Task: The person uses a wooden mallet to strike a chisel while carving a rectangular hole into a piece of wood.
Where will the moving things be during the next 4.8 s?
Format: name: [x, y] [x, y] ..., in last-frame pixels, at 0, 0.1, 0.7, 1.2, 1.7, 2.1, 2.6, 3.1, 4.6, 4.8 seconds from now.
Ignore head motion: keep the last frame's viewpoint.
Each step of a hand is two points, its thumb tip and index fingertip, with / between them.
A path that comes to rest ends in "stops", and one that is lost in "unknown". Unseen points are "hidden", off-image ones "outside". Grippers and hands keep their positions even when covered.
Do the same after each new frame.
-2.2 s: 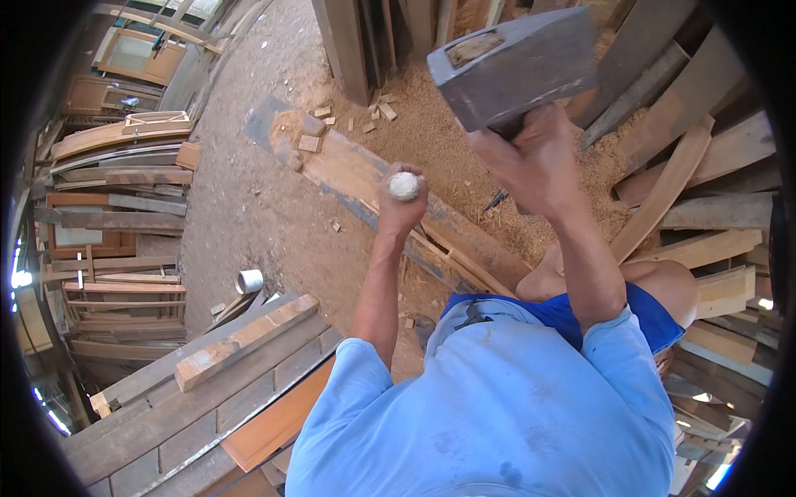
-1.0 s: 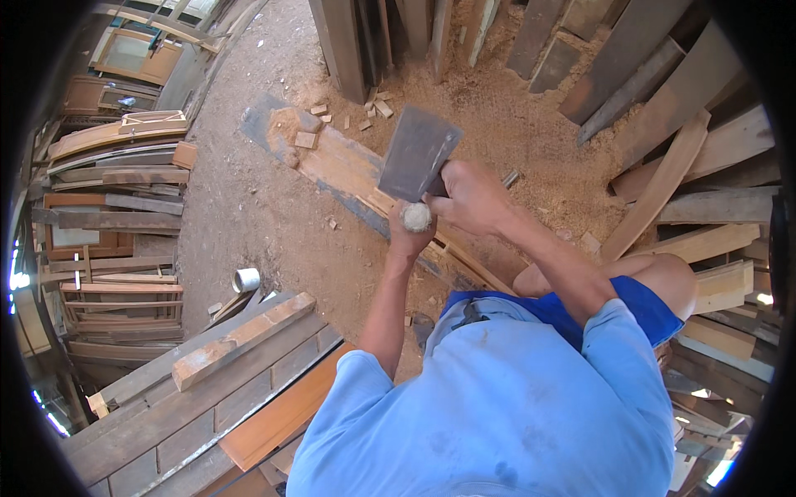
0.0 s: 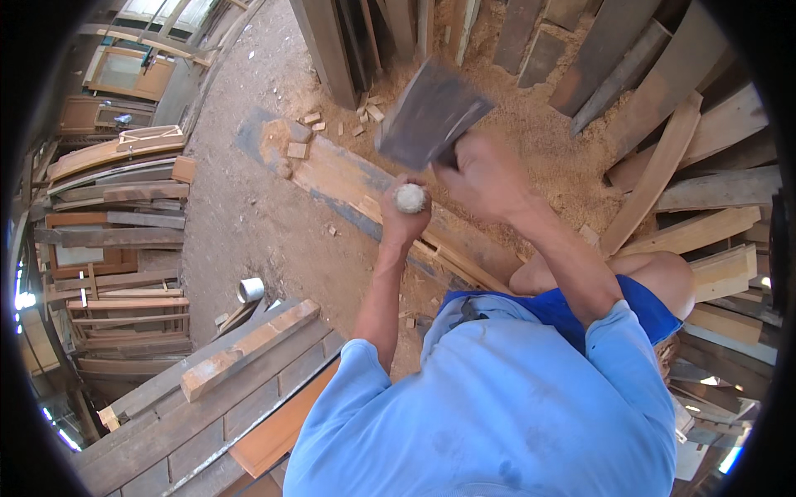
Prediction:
hatchet-shaped mallet with dark handle: [437, 127] [465, 102] [424, 205] [467, 121] [446, 158] [425, 192] [426, 180] [479, 116] [470, 145] [492, 125]
chisel with pale wooden handle: [409, 200] [403, 205] [397, 239] [384, 199] [418, 199] [400, 234] [417, 231] [400, 201] [389, 200] [396, 200]
left hand: [426, 192]/[422, 186] [420, 194]/[416, 191] [419, 218]/[414, 210] [406, 186]/[402, 181] [433, 190]/[429, 185] [421, 216]/[417, 211] [427, 214]/[422, 204] [421, 191]/[416, 186] [412, 187]/[408, 184] [416, 186]/[413, 184]
right hand: [444, 171]/[452, 166] [428, 146]/[436, 142] [430, 223]/[440, 212] [450, 179]/[448, 162] [459, 188]/[465, 182] [440, 220]/[444, 211] [437, 224]/[448, 213] [459, 174]/[463, 161] [457, 195]/[457, 182] [471, 181]/[463, 168]

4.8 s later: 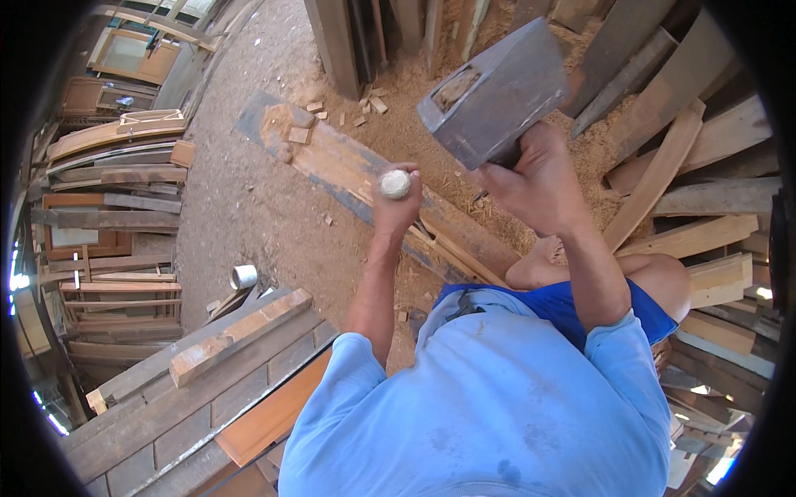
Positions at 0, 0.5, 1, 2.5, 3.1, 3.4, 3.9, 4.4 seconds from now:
hatchet-shaped mallet with dark handle: [498, 109] [465, 114] [460, 165] [462, 131] [471, 100] [501, 90] [437, 124] [500, 79]
chisel with pale wooden handle: [396, 186] [420, 206] [418, 229] [404, 206] [371, 185] [374, 193] [364, 179] [364, 162]
left hand: [416, 173]/[414, 171] [440, 194]/[436, 188] [437, 218]/[433, 208] [426, 195]/[423, 191] [394, 167]/[392, 163] [393, 177]/[392, 172] [388, 167]/[384, 161] [384, 149]/[380, 147]
right hand: [474, 162]/[467, 149] [446, 167]/[452, 158] [428, 201]/[430, 187] [444, 177]/[437, 158] [443, 150]/[440, 137] [441, 138]/[441, 123] [432, 169]/[439, 162] [451, 101]/[462, 101]

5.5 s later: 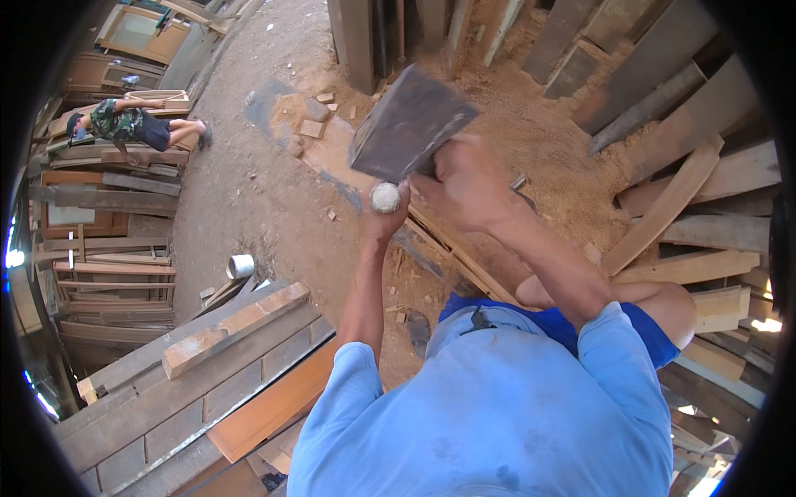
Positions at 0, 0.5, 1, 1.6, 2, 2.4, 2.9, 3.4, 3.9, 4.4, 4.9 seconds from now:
hatchet-shaped mallet with dark handle: [417, 134] [424, 158] [445, 181] [503, 173] [529, 133] [455, 193] [546, 137] [475, 180] [518, 134] [479, 177] [515, 132]
chisel with pale wooden handle: [386, 199] [399, 206] [410, 218] [416, 212] [416, 218] [434, 240] [425, 197] [440, 206] [424, 198] [444, 201] [437, 196]
left hand: [405, 188]/[402, 186] [416, 192]/[411, 177] [431, 208]/[425, 193] [450, 193]/[441, 187] [443, 203]/[440, 201] [453, 223]/[445, 207] [447, 185]/[446, 184] [463, 193]/[460, 185] [446, 188]/[444, 183] [464, 190]/[461, 181] [458, 190]/[456, 182]
right hand: [421, 180]/[431, 178] [440, 196]/[445, 184] [461, 211]/[464, 199] [478, 196]/[486, 189] [489, 182]/[495, 167] [470, 227]/[475, 208] [518, 182]/[513, 156] [488, 202]/[495, 190] [497, 182]/[498, 169] [490, 196]/[502, 189] [499, 179]/[506, 176]

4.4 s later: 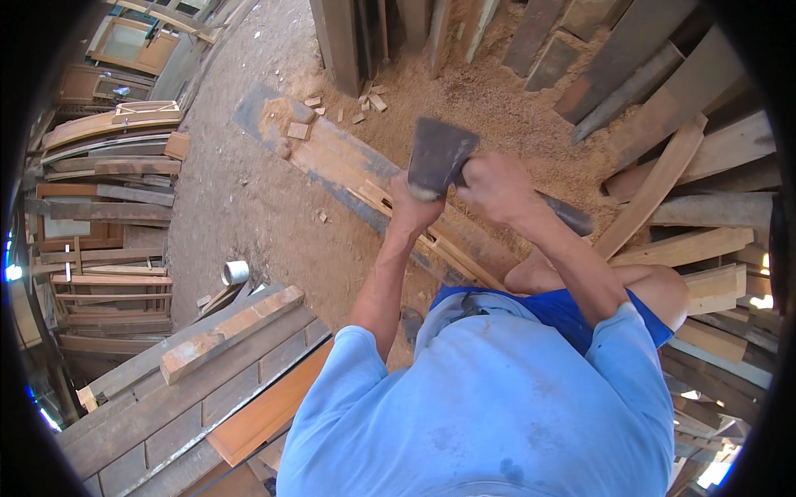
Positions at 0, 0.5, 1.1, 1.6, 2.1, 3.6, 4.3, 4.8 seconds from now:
hatchet-shaped mallet with dark handle: [454, 165] [483, 117] [449, 187] [472, 109] [435, 190] [499, 205] [544, 197] [514, 195]
chisel with pale wooden handle: [424, 193] [418, 188] [425, 216] [400, 202] [424, 232] [505, 246] hidden hidden
left hand: [443, 181]/[440, 172] [437, 181]/[436, 174] [446, 196]/[441, 184] [420, 191]/[419, 184] [440, 223]/[437, 211] [490, 245]/[489, 198] [402, 214]/[361, 200] [398, 219]/[352, 208]
right hand: [465, 182]/[478, 175] [469, 163]/[477, 161] [458, 194]/[470, 183] [452, 169]/[462, 157] [435, 215]/[440, 198] [483, 203]/[476, 190] [547, 212]/[551, 208] [513, 198]/[511, 192]

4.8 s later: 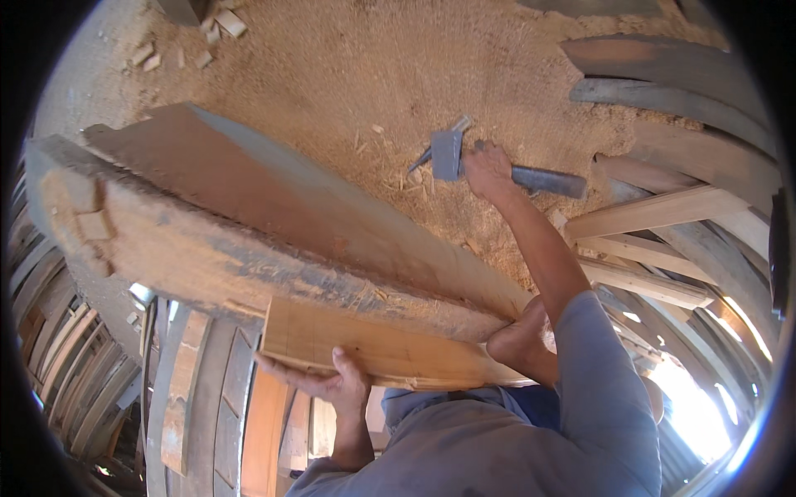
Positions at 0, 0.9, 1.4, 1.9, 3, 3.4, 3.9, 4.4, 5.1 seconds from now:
hatchet-shaped mallet with dark handle: [479, 168] [480, 200] [471, 249] [496, 389] hidden hidden hidden outside outside
long chisel with wooden handle: [429, 152] [441, 206] [436, 252] [464, 429] [331, 485] [316, 470] [380, 443] [390, 433] [466, 432]
left hand: [336, 347]/[256, 355] [354, 350]/[272, 354] [340, 323]/[266, 322] [470, 417]/[483, 440] outside [377, 477]/[366, 485] [415, 440]/[400, 450] [422, 435]/[407, 432] [501, 409]/[507, 412]
right hand: [479, 175]/[474, 161] [466, 218]/[466, 195] [453, 241]/[436, 231] [480, 400]/[455, 363] unknown

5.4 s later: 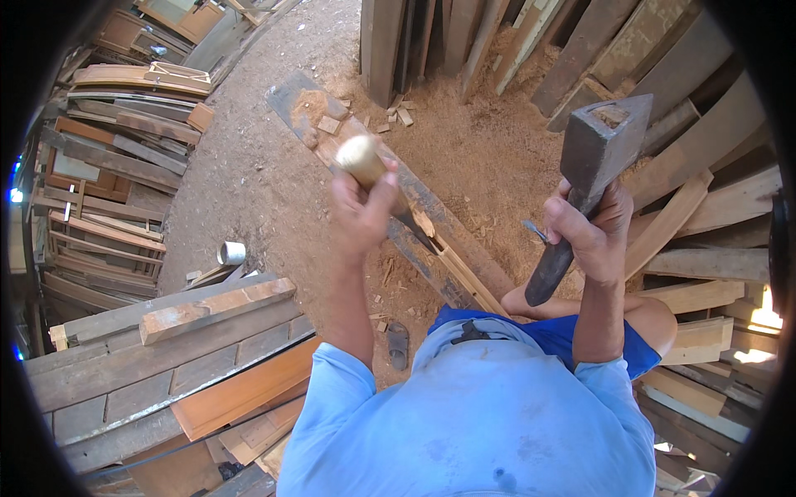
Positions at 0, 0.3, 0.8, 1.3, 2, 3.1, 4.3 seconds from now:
hatchet-shaped mallet with dark handle: [590, 180] [598, 168] [589, 152] [508, 100] [408, 103] [497, 232] [498, 218]
long chisel with wooden handle: [376, 180] [339, 162] [376, 166] [385, 177] [378, 169] [368, 189] [350, 176]
left hand: [398, 178]/[383, 152] [363, 139]/[350, 140] [404, 150]/[392, 154] [416, 165]/[408, 170] [403, 157]/[395, 153] [363, 159]/[357, 163] [356, 151]/[345, 157]
right hand: [551, 202]/[564, 191] [557, 186]/[572, 177] [548, 168]/[563, 159] [482, 149]/[489, 146] [423, 138]/[428, 124] [459, 235]/[473, 235] [476, 226]/[481, 219]

